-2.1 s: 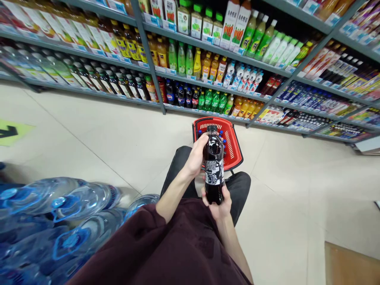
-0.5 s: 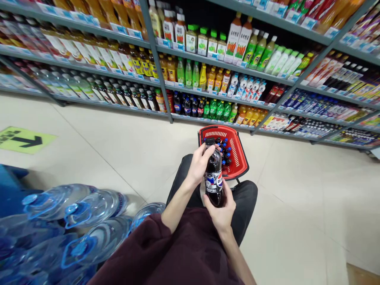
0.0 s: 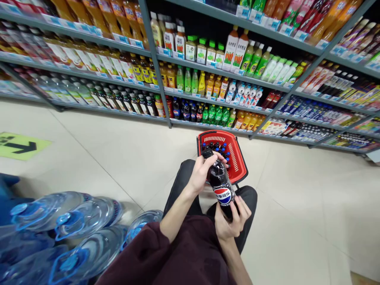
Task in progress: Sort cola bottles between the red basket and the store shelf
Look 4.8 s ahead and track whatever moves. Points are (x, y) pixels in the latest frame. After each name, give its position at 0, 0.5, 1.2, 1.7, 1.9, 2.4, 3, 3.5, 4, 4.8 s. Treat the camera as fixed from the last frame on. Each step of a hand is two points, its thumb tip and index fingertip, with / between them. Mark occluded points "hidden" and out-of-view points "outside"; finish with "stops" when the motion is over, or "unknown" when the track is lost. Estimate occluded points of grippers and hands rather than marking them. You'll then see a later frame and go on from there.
Pepsi bottle with black-and-white label: (220, 185) (217, 186) (219, 184) (220, 184) (215, 187) (210, 185) (210, 169) (203, 150) (208, 161) (241, 161)
left hand: (218, 154)/(221, 158) (219, 154)/(226, 154) (220, 154)/(225, 155) (221, 156)/(224, 155) (220, 157)/(223, 156) (221, 170)/(220, 167) (222, 172)/(219, 163) (218, 152)/(212, 149) (224, 155)/(221, 152) (253, 149)/(253, 135)
right hand: (222, 201)/(229, 201) (217, 207)/(218, 191) (226, 201)/(207, 192) (226, 200)/(210, 196) (217, 202)/(212, 191) unknown

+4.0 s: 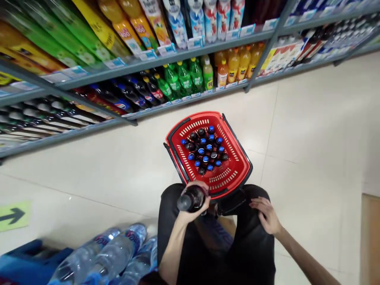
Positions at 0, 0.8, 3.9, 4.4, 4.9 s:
Pepsi bottle with black-and-white label: (193, 199) outside hidden hidden hidden

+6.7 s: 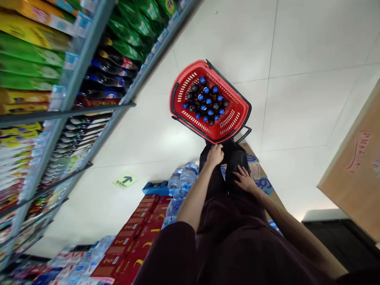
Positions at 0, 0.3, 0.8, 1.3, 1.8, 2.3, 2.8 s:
Pepsi bottle with lime-green label: (192, 108) (192, 108) (194, 111) (185, 120) (191, 150) outside hidden
left hand: (221, 152)/(223, 148) (194, 123)/(193, 115) (196, 112)/(193, 109) (177, 113)/(183, 110) (179, 147)/(193, 142) unknown
right hand: (236, 181)/(233, 174) (232, 169)/(233, 160) (237, 154)/(241, 151) (233, 161)/(235, 154) (202, 166)/(207, 137) (174, 275)/(176, 222) unknown

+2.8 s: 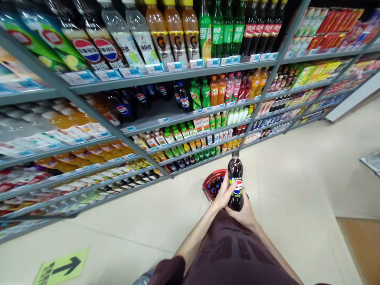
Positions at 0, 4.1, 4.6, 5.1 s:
Pepsi bottle with lime-green label: (236, 182) hidden hidden (226, 186)
left hand: (237, 181)/(232, 166) (185, 102)/(182, 95) (186, 101)/(183, 94) (179, 120)/(180, 119)

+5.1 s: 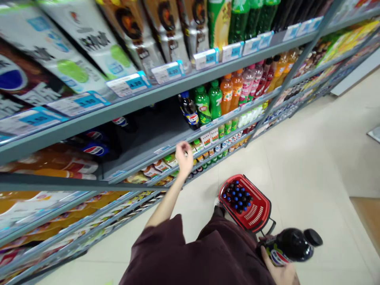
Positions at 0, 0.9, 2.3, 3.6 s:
Pepsi bottle with lime-green label: (288, 248) (330, 255) (319, 264) (265, 208)
left hand: (189, 146)/(189, 143) (329, 247)/(327, 244) (328, 266)/(321, 266) (248, 247)/(236, 240)
right hand: (262, 245)/(272, 246) (350, 270)/(319, 249) outside/(317, 266) (269, 228)/(269, 213)

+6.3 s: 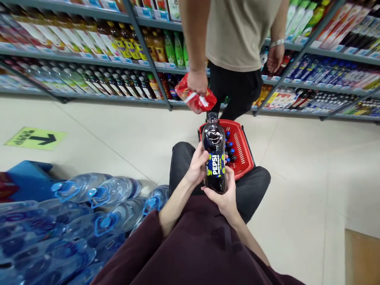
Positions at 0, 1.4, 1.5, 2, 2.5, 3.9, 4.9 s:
Pepsi bottle with lime-green label: (214, 156) (222, 160) (222, 159) (223, 162) (227, 164) (221, 157) (225, 167)
left hand: (209, 152)/(213, 141) (212, 150)/(211, 132) (212, 150)/(212, 132) (213, 151)/(211, 132) (215, 155)/(213, 133) (208, 146)/(217, 143) (205, 145)/(212, 135)
right hand: (204, 188)/(221, 169) (228, 185)/(214, 177) (228, 185)/(214, 179) (234, 183)/(207, 179) (239, 180)/(215, 182) (210, 184)/(225, 169) (231, 185)/(235, 195)

